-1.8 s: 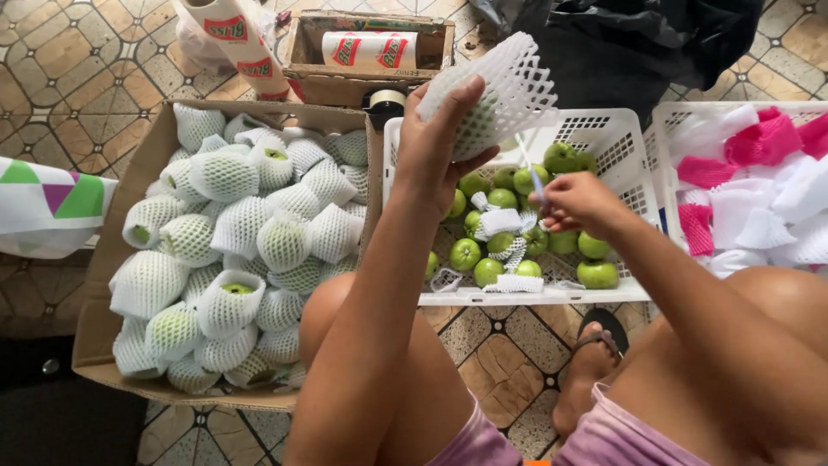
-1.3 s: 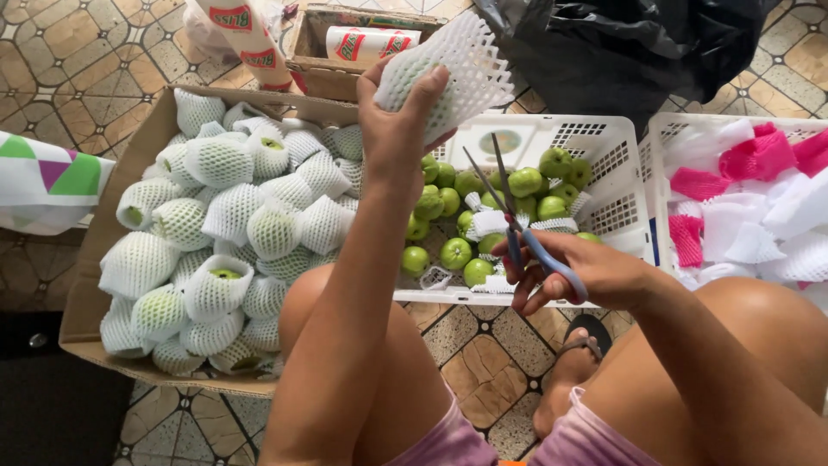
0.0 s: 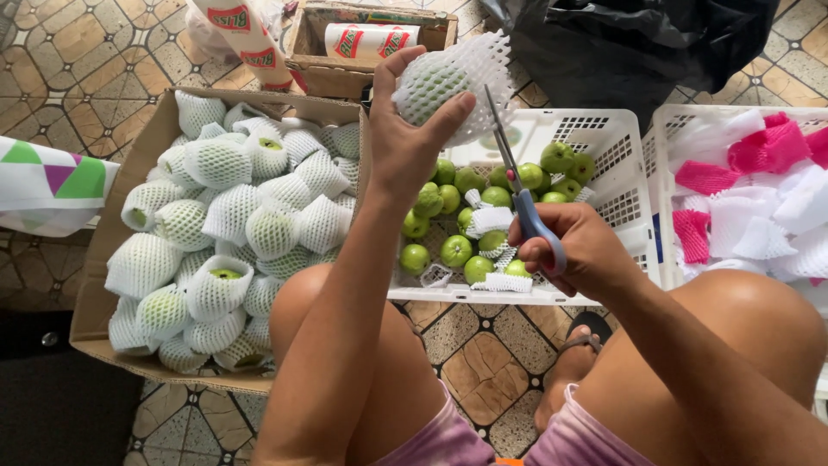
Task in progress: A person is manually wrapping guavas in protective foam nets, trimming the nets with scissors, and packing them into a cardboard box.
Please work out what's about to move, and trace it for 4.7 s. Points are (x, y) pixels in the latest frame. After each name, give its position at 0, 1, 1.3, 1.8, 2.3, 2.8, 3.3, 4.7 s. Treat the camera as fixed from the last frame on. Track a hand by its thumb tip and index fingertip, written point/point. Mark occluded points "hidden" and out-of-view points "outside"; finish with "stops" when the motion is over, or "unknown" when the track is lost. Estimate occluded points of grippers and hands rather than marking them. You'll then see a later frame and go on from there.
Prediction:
guava in white foam net: (442, 91) (420, 86) (428, 89) (431, 91) (424, 89) (428, 90) (439, 95) (454, 113)
blue-handled scissors: (514, 181) (516, 213) (521, 200) (514, 195) (528, 195) (522, 190) (518, 174) (521, 168)
left hand: (468, 107)/(420, 52) (438, 94)/(387, 57) (447, 98)/(395, 54) (450, 105)/(399, 57) (443, 101)/(391, 55) (451, 106)/(401, 57) (461, 112)/(411, 64) (478, 134)/(441, 80)
right hand: (524, 251)/(516, 247) (564, 291)/(515, 276) (566, 277)/(517, 265) (545, 270)/(507, 257) (572, 268)/(525, 261) (562, 257)/(521, 255) (540, 245)/(512, 238) (546, 230)/(503, 229)

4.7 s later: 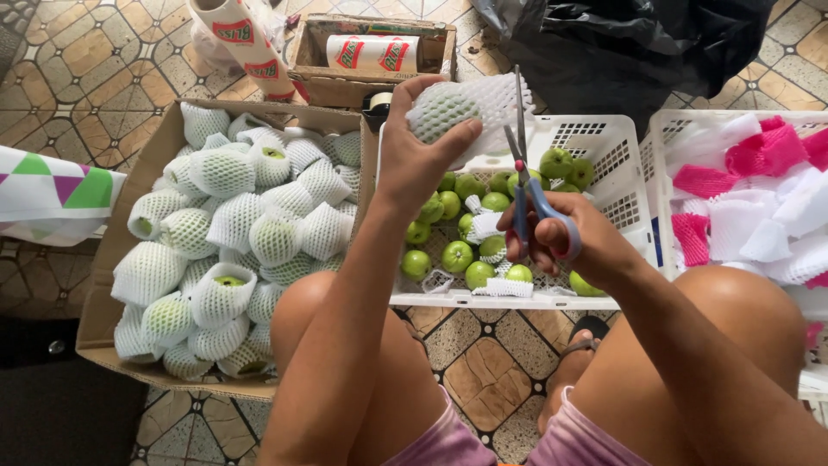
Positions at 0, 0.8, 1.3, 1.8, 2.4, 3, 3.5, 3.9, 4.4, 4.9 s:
guava in white foam net: (455, 114) (459, 117) (457, 119) (473, 127) (478, 133) (429, 100) (444, 101) (457, 110) (468, 118) (465, 119)
blue-handled scissors: (521, 168) (514, 169) (516, 168) (524, 167) (536, 169) (543, 209) (541, 188) (526, 173) (524, 162) (526, 159)
left hand: (479, 135)/(442, 81) (485, 140)/(448, 82) (486, 144)/(449, 87) (494, 158)/(468, 97) (500, 148)/(472, 91) (445, 117)/(404, 59) (466, 125)/(424, 60) (477, 135)/(442, 68) (485, 143)/(453, 77) (486, 146)/(454, 78)
right hand: (546, 230)/(504, 229) (522, 230)/(501, 224) (530, 226)/(519, 232) (546, 221)/(517, 231) (562, 214)/(502, 222) (615, 279)/(548, 277) (594, 250)/(535, 255) (542, 237)/(515, 236) (534, 223)/(510, 225) (539, 222)/(518, 227)

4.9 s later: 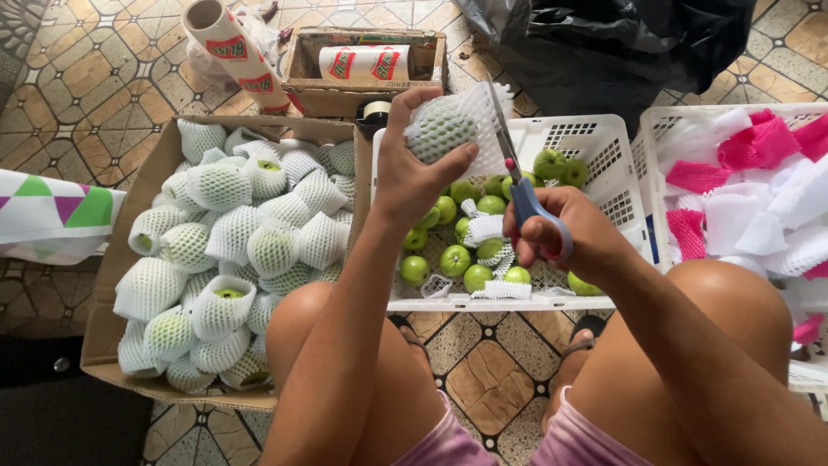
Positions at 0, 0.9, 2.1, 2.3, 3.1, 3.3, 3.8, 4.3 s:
guava in white foam net: (452, 131) (465, 141) (472, 144) (473, 144) (490, 160) (491, 159) (509, 161) (518, 158)
blue-handled scissors: (512, 168) (521, 157) (535, 152) (538, 149) (568, 136) (626, 111) (579, 155) (610, 144)
left hand: (473, 157)/(439, 92) (489, 172)/(461, 103) (493, 179)/(471, 110) (492, 178)/(470, 109) (506, 197)/(492, 123) (505, 189)/(487, 118) (532, 202)/(509, 115) (486, 155)/(501, 150)
right hand: (526, 229)/(508, 234) (522, 220)/(517, 228) (542, 210)/(524, 221) (532, 203)/(531, 218) (569, 180)/(541, 198) (597, 143)/(573, 162) (565, 153)/(499, 165) (545, 185)/(518, 154)

